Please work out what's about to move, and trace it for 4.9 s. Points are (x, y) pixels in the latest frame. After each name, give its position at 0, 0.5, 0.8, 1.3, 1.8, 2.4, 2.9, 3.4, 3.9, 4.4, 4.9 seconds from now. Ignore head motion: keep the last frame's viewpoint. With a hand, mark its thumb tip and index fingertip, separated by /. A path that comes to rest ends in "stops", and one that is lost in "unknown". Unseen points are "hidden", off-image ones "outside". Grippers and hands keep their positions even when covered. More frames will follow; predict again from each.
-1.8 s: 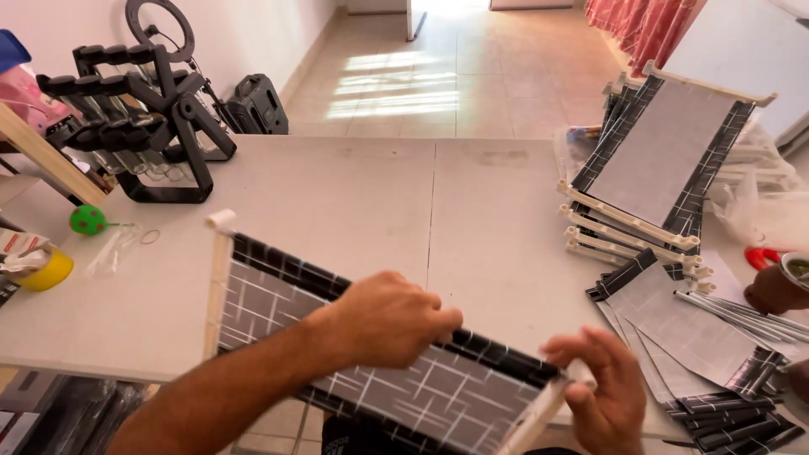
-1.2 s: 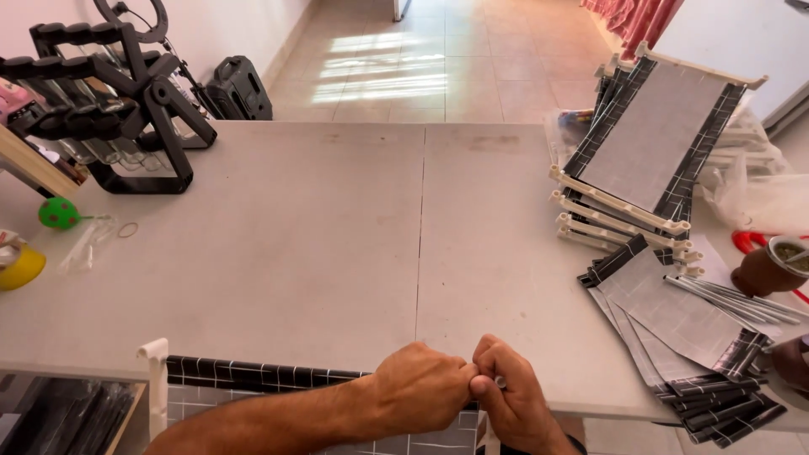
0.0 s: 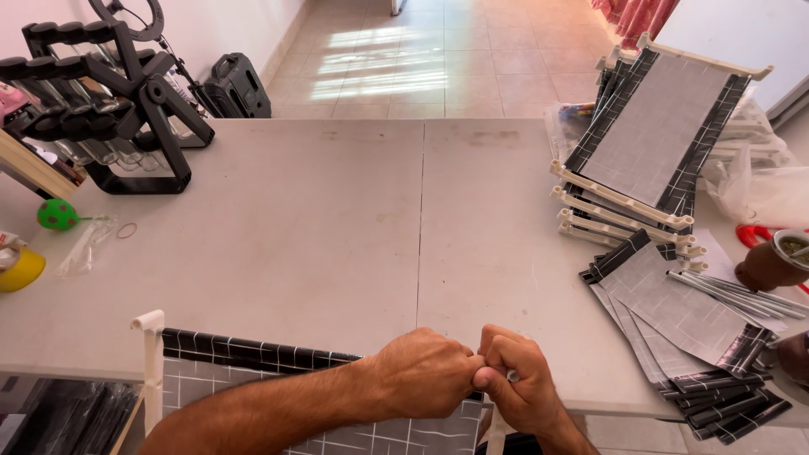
black and grey patterned fabric shelf panel: (291, 374) (285, 320) (375, 314) (332, 343) (293, 373) (301, 368) (289, 363) (289, 357) (288, 351) (296, 367) (285, 365)
cream plastic side bracket: (496, 432) (523, 379) (525, 384) (515, 417) (519, 416) (499, 429) (486, 426) (481, 426) (479, 423) (488, 412) (486, 413)
cream plastic side bracket: (153, 377) (112, 301) (257, 261) (211, 317) (139, 344) (160, 348) (143, 334) (143, 322) (135, 313) (146, 342) (113, 368)
left hand: (460, 378)/(455, 385) (493, 377)/(489, 358) (482, 448)/(480, 435) (503, 372)/(479, 359) (477, 414)/(462, 414) (469, 390)/(467, 391) (470, 380)/(467, 385) (472, 389)/(466, 392) (467, 391)/(463, 395) (483, 375)/(490, 360) (464, 362)/(466, 371)
right hand: (478, 373)/(503, 375) (495, 355)/(480, 325) (529, 299)/(530, 298) (509, 364)/(529, 368) (476, 433)/(523, 407) (496, 390)/(514, 387) (503, 377)/(508, 382) (496, 382)/(509, 391) (498, 386)/(510, 396) (521, 373)/(503, 353) (503, 356)/(484, 341)

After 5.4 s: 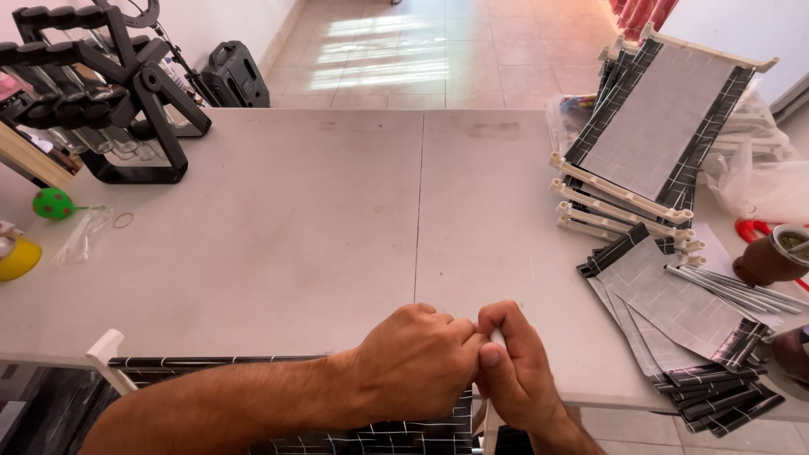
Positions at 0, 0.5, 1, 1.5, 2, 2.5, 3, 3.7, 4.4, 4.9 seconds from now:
black and grey patterned fabric shelf panel: (329, 436) (337, 431) (340, 429) (346, 441) (349, 442) (330, 339) (345, 264) (369, 273) (343, 257) (276, 333)
cream plastic side bracket: (490, 417) (485, 409) (492, 414) (497, 419) (512, 413) (466, 273) (511, 261) (495, 290) (510, 304) (518, 367)
cream plastic side bracket: (111, 369) (110, 364) (106, 358) (103, 364) (101, 366) (135, 320) (215, 250) (257, 257) (208, 239) (171, 317)
silver metal rod: hidden hidden hidden hidden hidden hidden (504, 207) (491, 232) (506, 230) hidden
left hand: (457, 361)/(455, 362) (459, 366)/(463, 366) (463, 363)/(466, 360) (463, 364)/(455, 367) (473, 369)/(461, 370) (451, 233)/(429, 222) (461, 350)/(461, 311) (472, 343)/(459, 347) (472, 332)/(475, 308) (490, 337)/(472, 337)
right hand: (491, 348)/(483, 342) (491, 358)/(489, 346) (495, 361)/(491, 343) (494, 356)/(493, 345) (496, 368)/(508, 327) (469, 362)/(477, 363) (487, 344)/(491, 354) (479, 345)/(476, 345) (487, 384)/(529, 343) (506, 384)/(494, 325)

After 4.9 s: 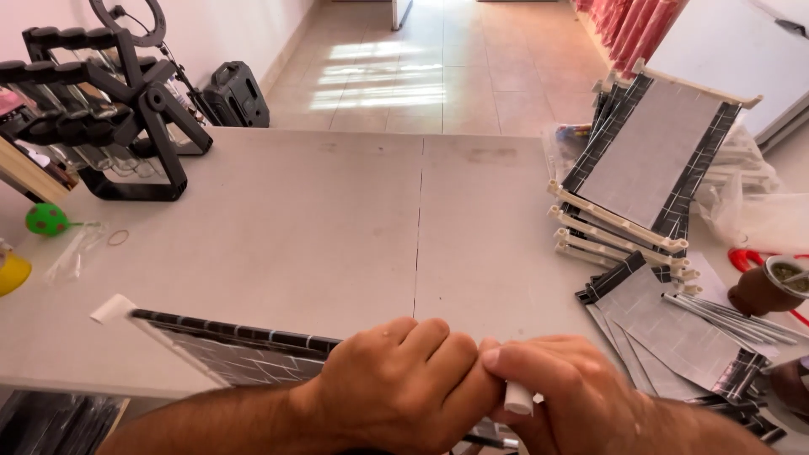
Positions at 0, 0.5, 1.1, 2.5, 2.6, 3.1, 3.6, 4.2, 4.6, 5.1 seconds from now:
black and grey patterned fabric shelf panel: (272, 360) (252, 358) (231, 362) (262, 303) (275, 292) (339, 306) (352, 307) (353, 303) (353, 301) (400, 334)
cream plastic side bracket: (518, 399) (529, 411) (546, 445) (615, 283) (591, 244) (551, 295) (531, 275) (519, 279) (523, 288) (523, 288)
cream plastic side bracket: (164, 344) (109, 341) (77, 335) (133, 299) (152, 289) (245, 308) (246, 305) (248, 303) (249, 301) (292, 305)
silver metal rod: hidden hidden hidden (441, 269) (448, 262) (464, 253) (462, 265) (462, 259) (461, 257) (511, 293)
silver metal rod: hidden hidden hidden (432, 369) (434, 361) (467, 368) (468, 365) (471, 357) (471, 354) hidden
left hand: (491, 368)/(471, 367) (512, 404)/(484, 373) (535, 416)/(474, 395) (428, 273)/(410, 278) (436, 266)/(422, 269) (463, 249)/(450, 260) (457, 287)/(457, 261) (411, 357)/(418, 357) (422, 355)/(424, 353) (464, 405)/(444, 396)
right hand: (506, 417)/(494, 355) (511, 391)/(519, 358) (520, 416)/(536, 402) (675, 277)/(670, 284) (648, 288)/(636, 294) (610, 311)/(605, 311) (545, 320)/(553, 300) (502, 345)/(509, 331) (513, 352)/(520, 340) (506, 345)/(489, 345)

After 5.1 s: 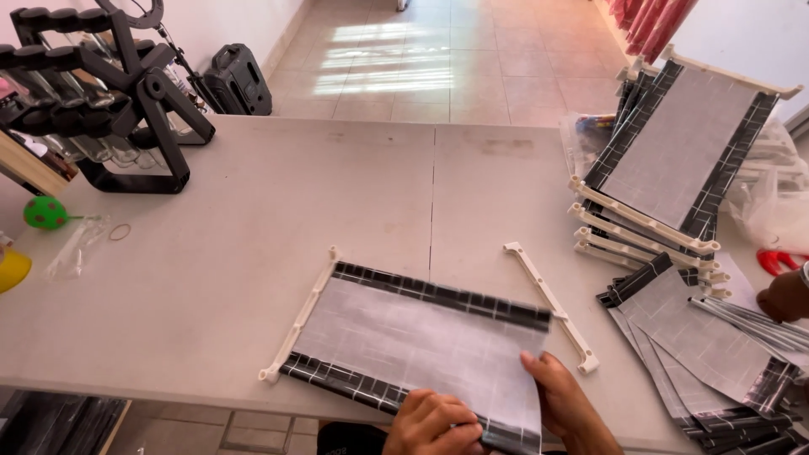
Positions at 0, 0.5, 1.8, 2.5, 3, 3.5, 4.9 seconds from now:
black and grey patterned fabric shelf panel: (417, 351) (443, 372) (565, 250) (444, 231) (434, 227) (440, 241) (440, 241)
cream plastic side bracket: (301, 316) (330, 305) (128, 354) (261, 330) (256, 332) (261, 330) (230, 281)
silver metal rod: (531, 304) (591, 348) (199, 211) (376, 233) (366, 213) (376, 221) (493, 153)
silver metal rod: hidden hidden (269, 342) (413, 357) (415, 355) (419, 354) outside
left hand: (490, 435)/(468, 424) (336, 315)/(324, 308) (129, 346)/(142, 348) (261, 320)/(273, 317) (255, 322)/(266, 311) (261, 321)/(274, 311) (276, 450)/outside
right hand: (525, 357)/(505, 355) (542, 390)/(534, 370) (621, 335)/(623, 338) (520, 341)/(530, 320) (452, 328)/(459, 291) (475, 388)/(473, 360) outside/(570, 444)

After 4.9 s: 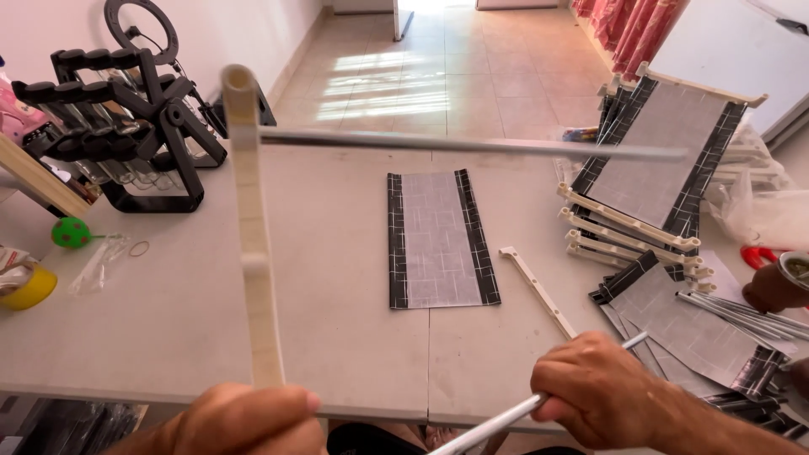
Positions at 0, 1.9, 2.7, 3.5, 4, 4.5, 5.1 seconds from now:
cream plastic side bracket: (257, 259) (237, 244) (290, 319) (318, 330) (386, 267) (353, 225) (388, 231)
silver metal rod: (474, 145) (403, 151) (397, 236) (482, 321) (491, 370) (501, 332) (493, 354)
silver metal rod: (525, 407) (500, 409) (584, 279) (550, 289) stops
left hand: (297, 402)/(311, 412) (298, 419)/(312, 410) (324, 435)/(330, 399) (312, 376)/(300, 380) (357, 343)/(362, 348) (348, 289)/(348, 319) (358, 290)/(358, 314)
right hand: (539, 413)/(559, 403) (527, 406)/(542, 400) (611, 321)/(618, 315) (495, 345)/(519, 343) (506, 371)/(515, 405) (493, 339)/(520, 348) (492, 359)/(523, 380)

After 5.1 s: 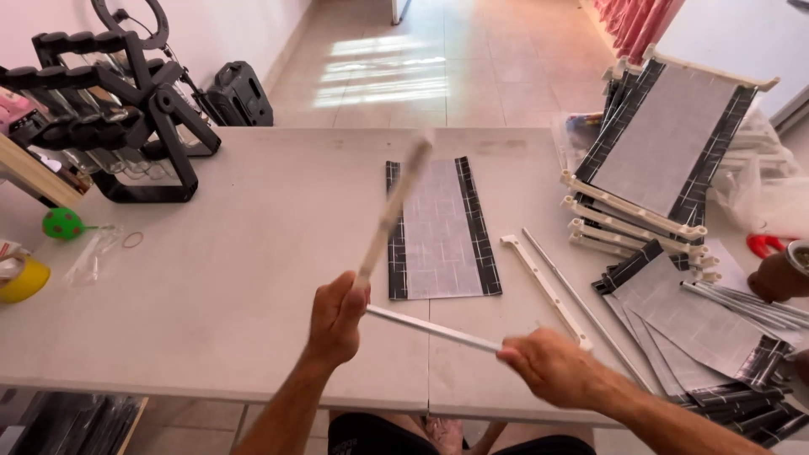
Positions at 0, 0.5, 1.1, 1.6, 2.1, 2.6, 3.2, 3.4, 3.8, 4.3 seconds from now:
black and grey patterned fabric shelf panel: (440, 229) (440, 229) (440, 229) (440, 229) (440, 229) (440, 229) (440, 229) (440, 229) (440, 218) (427, 208)
cream plastic side bracket: (389, 221) (405, 230) (444, 225) (297, 213) (412, 256) (421, 267) (496, 278) (497, 276) (494, 271) (519, 272)
silver metal rod: (499, 349) (502, 358) (518, 353) (633, 349) (586, 280) (564, 294) stops
left hand: (359, 284)/(359, 308) (363, 294)/(376, 300) (404, 292)/(402, 308) (314, 256)/(325, 281) (402, 313)/(392, 334) (414, 321)/(419, 317) (531, 349)/(512, 310) (531, 348)/(521, 315) (493, 322)/(473, 283) (439, 303)/(432, 270)
right hand: (498, 352)/(528, 373) (517, 347)/(540, 396) (501, 339)/(517, 376) (551, 318)/(572, 324) (570, 265)/(563, 251) (542, 289)/(547, 273) (529, 335)/(534, 325) (534, 332)/(538, 326) (497, 358)/(495, 328) (513, 343)/(528, 316)

